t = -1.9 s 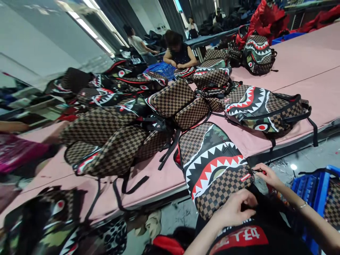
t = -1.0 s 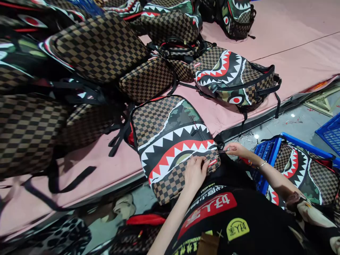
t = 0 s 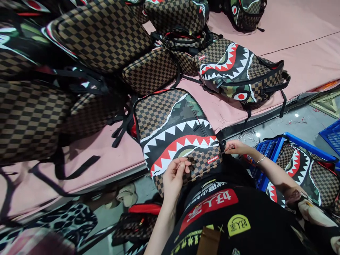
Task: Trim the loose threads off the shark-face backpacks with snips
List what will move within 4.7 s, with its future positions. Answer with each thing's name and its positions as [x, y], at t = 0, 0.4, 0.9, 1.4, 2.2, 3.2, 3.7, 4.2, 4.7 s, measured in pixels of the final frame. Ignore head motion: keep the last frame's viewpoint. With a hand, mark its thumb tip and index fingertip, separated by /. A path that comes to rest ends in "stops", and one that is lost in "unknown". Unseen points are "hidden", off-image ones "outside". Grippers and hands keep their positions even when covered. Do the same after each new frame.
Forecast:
checkered shark-face backpack: [175, 138] [175, 138] [175, 138] [175, 138] [177, 145] [179, 144] [172, 139] [173, 138] [175, 137]
red-handled thread snips: [225, 148] [221, 152] [215, 156] [218, 132] [206, 118] [193, 106] [193, 106] [208, 114] [229, 126]
left hand: [185, 163]/[186, 160] [184, 164]/[186, 161] [183, 165]/[185, 163] [191, 142]/[196, 141] [200, 111]/[200, 113] [183, 102]/[183, 104] [179, 104]/[183, 108] unknown
right hand: [225, 154]/[227, 152] [221, 156]/[222, 154] [215, 159]/[218, 157] [217, 133]/[218, 134] [205, 121]/[204, 123] [196, 107]/[195, 107] [195, 106]/[195, 108] unknown

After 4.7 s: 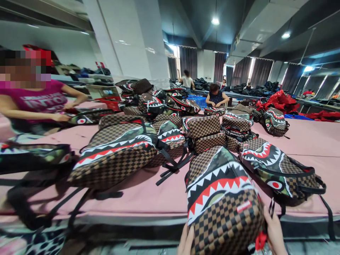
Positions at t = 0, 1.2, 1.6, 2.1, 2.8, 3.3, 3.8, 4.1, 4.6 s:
checkered shark-face backpack: [223, 198] [229, 193] [231, 196] [225, 198] [228, 203] [230, 199] [231, 198] stops
red-handled thread snips: [271, 208] [227, 230] [218, 221] [221, 221] [216, 219] [226, 225] [226, 226] [219, 230] [217, 230]
right hand: [263, 206]/[259, 199] [226, 233]/[222, 227] [217, 223]/[215, 227] [213, 225]/[213, 230] [210, 221]/[208, 220] [225, 228]/[222, 222] [225, 229]/[224, 227] [223, 231]/[222, 233] [220, 231]/[220, 232]

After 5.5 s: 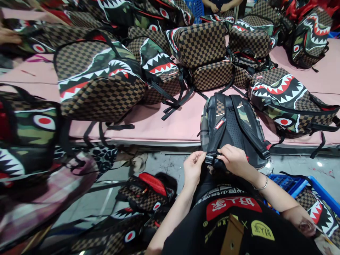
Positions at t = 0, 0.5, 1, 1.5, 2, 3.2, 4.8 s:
red-handled thread snips: [217, 155] [217, 155] [216, 152] [227, 144] [224, 123] [215, 143] [217, 141]
left hand: [206, 154]/[205, 155] [206, 154]/[207, 156] [203, 154]/[204, 157] [198, 153]/[201, 154] [206, 155]/[200, 151] [203, 150]/[204, 148] [206, 152]/[206, 147]
right hand: [218, 156]/[219, 155] [219, 156]/[220, 155] [219, 154]/[220, 154] [222, 146]/[222, 146] [217, 125]/[221, 132] [217, 144]/[215, 142] [214, 144]/[214, 140]

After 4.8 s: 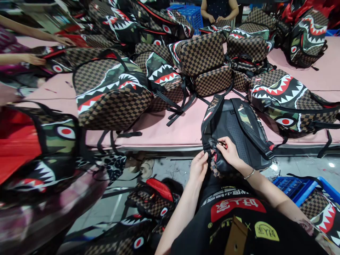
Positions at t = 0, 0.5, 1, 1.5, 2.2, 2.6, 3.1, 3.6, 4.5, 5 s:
red-handled thread snips: [220, 143] [222, 139] [222, 149] [223, 162] [223, 162] [223, 161] [226, 160] [225, 151] [219, 160] [235, 154]
left hand: [209, 154]/[210, 150] [202, 172]/[200, 161] unknown
right hand: [217, 146]/[217, 142] [213, 139]/[214, 140] [216, 151]/[218, 148] [223, 166]/[221, 162] [221, 164]/[220, 163] [222, 164]/[222, 164] [225, 161]/[224, 162] [218, 154]/[221, 158] [222, 161]/[221, 159] [229, 153]/[228, 152]

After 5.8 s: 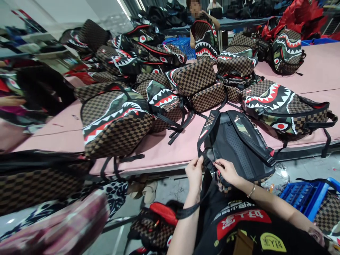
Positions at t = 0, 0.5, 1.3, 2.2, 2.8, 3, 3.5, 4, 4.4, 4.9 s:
checkered shark-face backpack: [235, 148] [238, 150] [236, 156] [237, 147] stops
red-handled thread snips: [218, 164] [221, 164] [220, 159] [219, 155] [226, 160] [227, 157] [225, 165] [235, 158] [227, 166] [226, 166]
left hand: [203, 158]/[204, 159] [202, 157]/[203, 156] [207, 157]/[205, 158] [220, 170]/[219, 166] stops
right hand: [216, 165]/[213, 165] [224, 163]/[214, 161] [216, 164]/[220, 167] [216, 162]/[222, 162] [219, 163]/[221, 166] [220, 161]/[222, 166] [222, 165]/[223, 167] [233, 160]/[232, 158] [230, 167]/[228, 167] [230, 167]/[228, 168]

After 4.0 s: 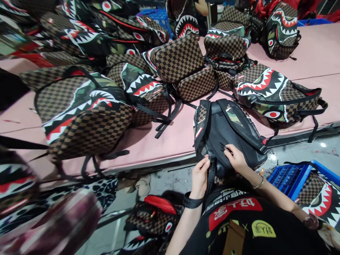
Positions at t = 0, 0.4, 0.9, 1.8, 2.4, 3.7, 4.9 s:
red-handled thread snips: [227, 149] [219, 158] [217, 158] [223, 156] [222, 160] [212, 143] [218, 138]
left hand: [210, 162]/[209, 158] [211, 162]/[210, 158] [212, 163]/[211, 159] [213, 164]/[209, 169] [210, 168]/[209, 166] [195, 156]/[195, 148] [193, 132]/[194, 136]
right hand: [224, 152]/[223, 149] [222, 159]/[220, 159] [222, 159]/[219, 160] [220, 160]/[219, 158] [221, 162]/[220, 161] [206, 147]/[210, 148] [214, 140]/[216, 140]

